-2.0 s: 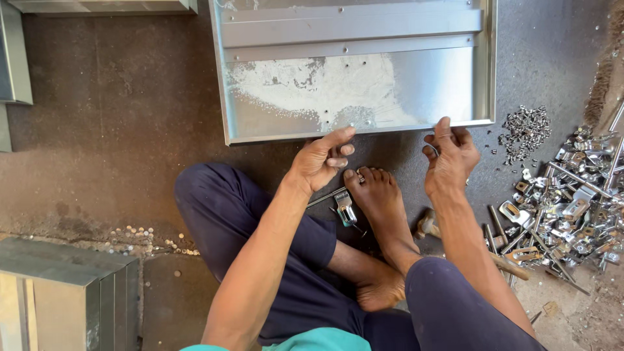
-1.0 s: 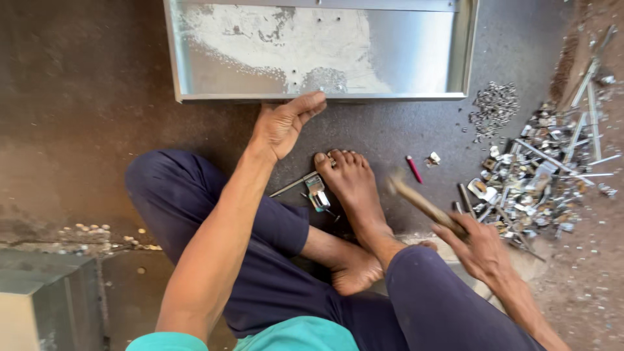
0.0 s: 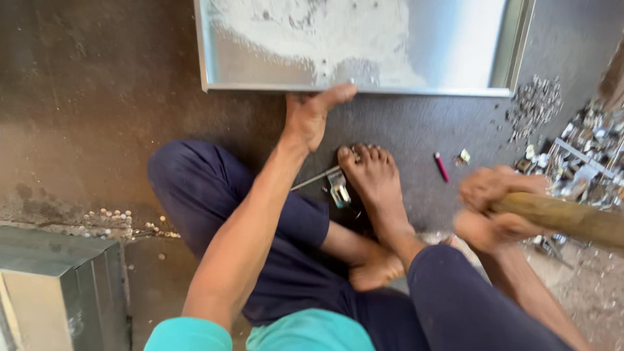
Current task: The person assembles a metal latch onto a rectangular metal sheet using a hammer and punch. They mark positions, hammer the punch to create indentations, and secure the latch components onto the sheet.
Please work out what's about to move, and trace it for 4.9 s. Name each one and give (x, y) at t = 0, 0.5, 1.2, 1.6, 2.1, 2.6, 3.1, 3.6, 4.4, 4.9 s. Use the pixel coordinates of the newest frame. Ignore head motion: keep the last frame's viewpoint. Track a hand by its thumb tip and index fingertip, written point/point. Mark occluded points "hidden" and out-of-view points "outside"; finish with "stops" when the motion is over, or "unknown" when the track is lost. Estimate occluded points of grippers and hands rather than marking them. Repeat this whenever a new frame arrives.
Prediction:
rectangular sheet-metal panel: (361, 37) (384, 15) (418, 10) (416, 18) (433, 22) (444, 33) (437, 35) (464, 22) stops
wooden-handled ball-peen hammer: (565, 216) (437, 122) (524, 38) (517, 42) (448, 117) (509, 143) (460, 159) (399, 180) stops
small metal latch bracket: (463, 157) (463, 157) (463, 157) (463, 157) (463, 157) (463, 157) (462, 161) (461, 166) (417, 128) (419, 134)
left hand: (349, 97)/(341, 78) (356, 96)/(340, 64) (374, 79)/(369, 77) (382, 79)/(379, 75) (366, 88)/(357, 70) (365, 91)/(354, 73) (362, 94)/(351, 78) (471, 154)/(477, 158) (422, 138)/(419, 121) (423, 143)/(423, 137)
right hand: (431, 159)/(432, 171) (440, 152)/(438, 170) (460, 94)/(478, 98) (459, 87)/(475, 93) (440, 178)/(438, 186) (443, 181)/(443, 193) (445, 200)/(447, 200) (505, 165)/(510, 160) (499, 133)/(508, 122) (492, 111)/(495, 106)

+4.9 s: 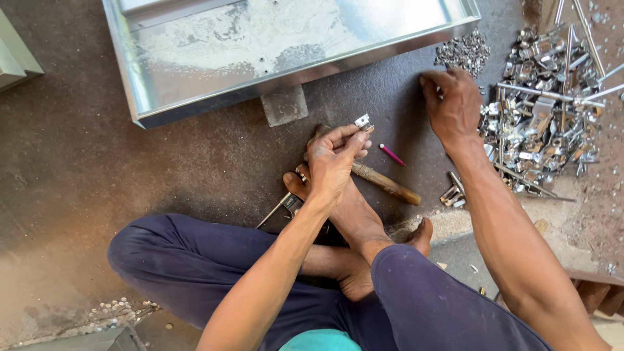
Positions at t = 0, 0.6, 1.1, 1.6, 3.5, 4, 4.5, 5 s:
rectangular sheet-metal panel: (285, 41) (285, 41) (285, 41) (285, 41) (242, 10) (266, 51) (275, 58) (293, 64)
wooden-handled ball-peen hammer: (367, 173) (367, 173) (367, 173) (367, 173) (367, 173) (367, 173) (367, 173) (366, 159)
small metal latch bracket: (364, 123) (354, 123) (356, 138) (356, 143) hidden hidden hidden hidden
left hand: (363, 135)/(363, 129) (354, 133)/(356, 127) (350, 139)/(355, 135) (350, 149)/(353, 141) (243, 80)/(226, 63) (277, 154)/(272, 138) (288, 142)/(273, 124) (290, 140)/(277, 128)
right hand: (424, 78)/(425, 71) (377, 128)/(380, 120) (365, 139)/(362, 134) (366, 144)/(364, 136) (282, 26)/(279, 30) (317, 112)/(315, 114) (335, 127)/(349, 107) (381, 185)/(391, 169)

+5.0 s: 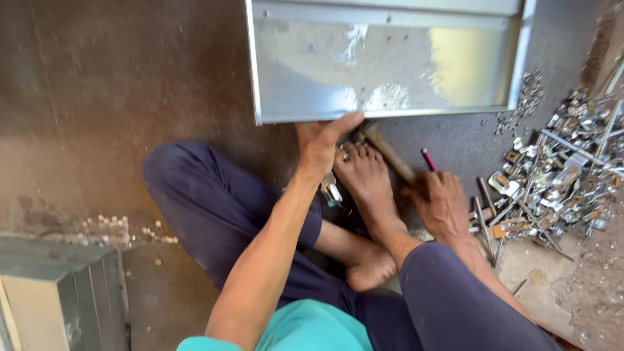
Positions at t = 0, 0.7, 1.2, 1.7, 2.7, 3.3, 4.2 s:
rectangular sheet-metal panel: (388, 47) (410, 49) (406, 44) (399, 42) (415, 27) (408, 33) (421, 51)
wooden-handled ball-peen hammer: (398, 164) (407, 110) (405, 123) (458, 176) hidden (457, 172) (430, 136)
left hand: (354, 119)/(343, 104) (355, 113)/(349, 95) (355, 110)/(345, 88) (352, 118)/(342, 96) (352, 84)/(352, 90) (304, 57)/(286, 69) (320, 85)/(296, 80)
right hand: (413, 190)/(426, 178) (426, 169)/(423, 177) (349, 159)/(346, 145) (456, 203)/(456, 207) (383, 122)/(401, 92) (449, 179)/(485, 160) (394, 157)/(399, 151)

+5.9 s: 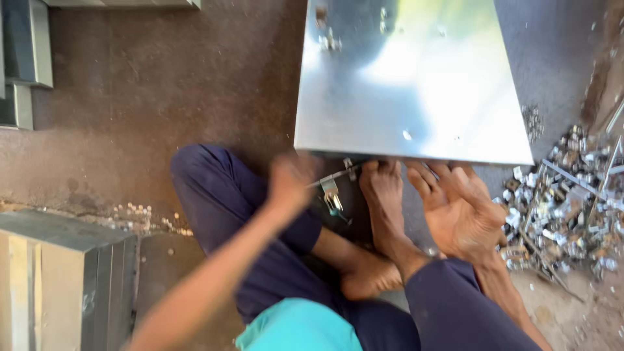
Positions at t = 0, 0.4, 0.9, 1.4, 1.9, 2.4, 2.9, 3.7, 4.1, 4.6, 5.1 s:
rectangular sheet-metal panel: (408, 68) (421, 76) (414, 92) stops
sliding latch bolt with hasp: (330, 186) (328, 188) (287, 105) (409, 100) (394, 81) (382, 61) (385, 64) (385, 66) (385, 65) (377, 73) (376, 76)
left hand: (321, 155)/(316, 162) (330, 173)/(337, 161) (280, 99)/(279, 93) (444, 120)/(444, 116) (455, 83)/(451, 81) (391, 63)/(394, 54) (400, 57)/(396, 54) (404, 64)/(399, 58) (404, 59)/(398, 60) (402, 58)/(397, 60) (384, 78)/(393, 72)
right hand: (458, 174)/(442, 151) (461, 162)/(450, 145) (523, 150)/(528, 143) (505, 153)/(513, 150) (504, 158)/(505, 157) (478, 82)/(485, 86) (411, 44)/(411, 42) (409, 54)/(410, 48) (424, 36)/(425, 33) (411, 71)/(420, 62) (407, 74)/(435, 60)

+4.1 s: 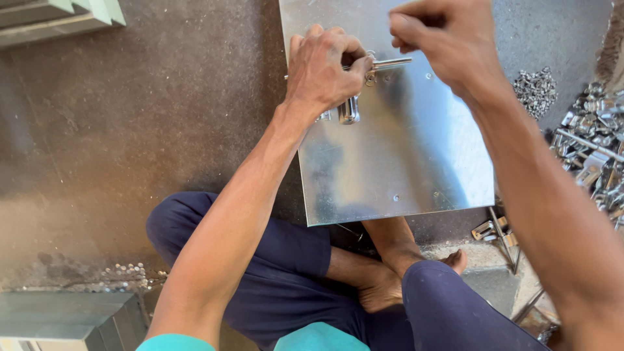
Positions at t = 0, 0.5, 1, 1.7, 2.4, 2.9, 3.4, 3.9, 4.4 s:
rectangular sheet-metal panel: (390, 98) (390, 98) (390, 98) (377, 102) (505, 82) (408, 61) (388, 58) (358, 13) (322, 65)
wooden-handled ball-peen hammer: (506, 207) (506, 207) (506, 207) (506, 207) (506, 207) (506, 207) (506, 207) (506, 207) (470, 175)
sliding latch bolt with hasp: (350, 80) (334, 93) (331, 95) (316, 103) (380, 153) (422, 185) (406, 166) (359, 90) (351, 193)
steel anvil block: hidden hidden hidden hidden (351, 302) (351, 302) (372, 185) (385, 114) hidden
left hand: (372, 61)/(365, 62) (369, 61)/(364, 62) (353, 84)/(363, 76) (287, 95)/(260, 73) (521, 211)/outside (347, 216)/(366, 206) (331, 103)/(351, 88) (282, 22)/(312, 3) (303, 133)/(323, 119)
right hand: (391, 31)/(392, 25) (382, 73)/(392, 58) (379, 77)/(409, 51) (364, 89)/(361, 66) (549, 89)/(519, 63) (444, 108)/(401, 90) (440, 113)/(400, 95) (343, 79)/(380, 61) (480, 201)/(498, 195)

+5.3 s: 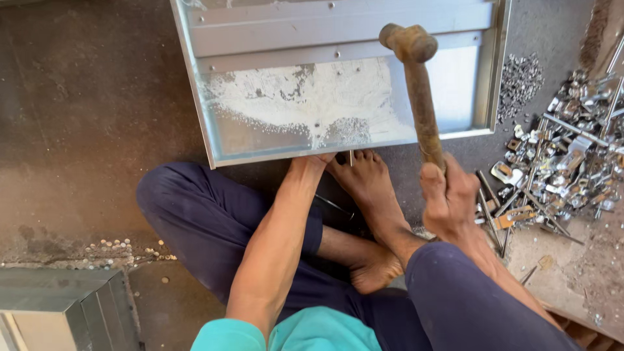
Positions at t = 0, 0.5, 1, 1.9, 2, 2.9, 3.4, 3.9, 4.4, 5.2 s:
rectangular sheet-metal panel: (346, 59) (350, 55) (347, 45) (406, 32) (393, 41) (411, 38) (399, 42) outside outside (55, 328)
wooden-handled ball-peen hammer: (422, 107) (506, 166) (407, 115) (516, 81) (498, 94) (426, 103) (441, 156) (307, 113) (347, 72) (347, 72)
sliding latch bolt with hasp: (351, 158) (352, 163) (347, 162) (395, 154) (395, 154) (395, 154) (395, 154) (395, 154) hidden hidden
left hand: (314, 107)/(331, 99) (317, 106)/(333, 97) (313, 104)/(329, 95) (378, 160)/(373, 146) (384, 160)/(378, 128) (345, 120)/(399, 87) (339, 124)/(384, 92) outside outside outside
right hand: (427, 164)/(427, 175) (359, 176)/(339, 152) (413, 155)/(409, 180) (471, 140)/(500, 135) (466, 141)/(494, 131) (415, 152)/(414, 159) (354, 158)/(367, 155) (336, 154)/(348, 142) (200, 167)/(188, 158) (129, 259)/(114, 256)

